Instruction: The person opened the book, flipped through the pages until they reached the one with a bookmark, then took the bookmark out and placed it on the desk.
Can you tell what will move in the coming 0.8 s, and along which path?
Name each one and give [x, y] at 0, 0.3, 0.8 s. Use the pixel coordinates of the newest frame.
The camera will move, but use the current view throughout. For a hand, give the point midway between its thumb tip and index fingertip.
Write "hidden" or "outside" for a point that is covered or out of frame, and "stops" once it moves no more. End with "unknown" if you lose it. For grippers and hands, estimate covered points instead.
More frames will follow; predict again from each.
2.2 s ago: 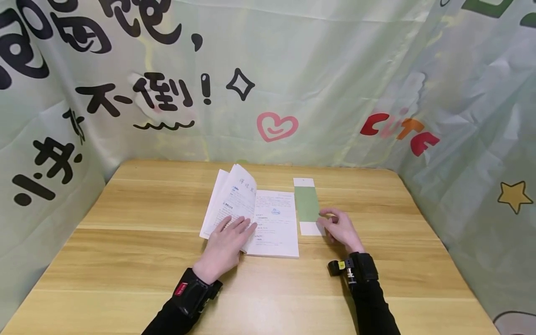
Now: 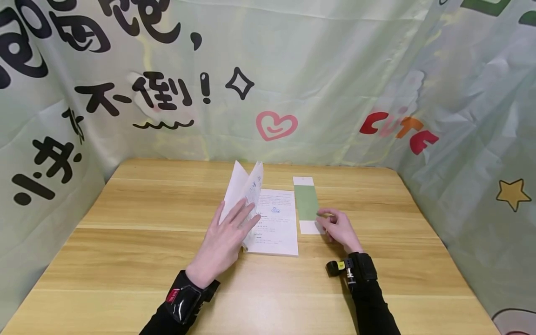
left hand: [251, 227] [261, 221] unknown

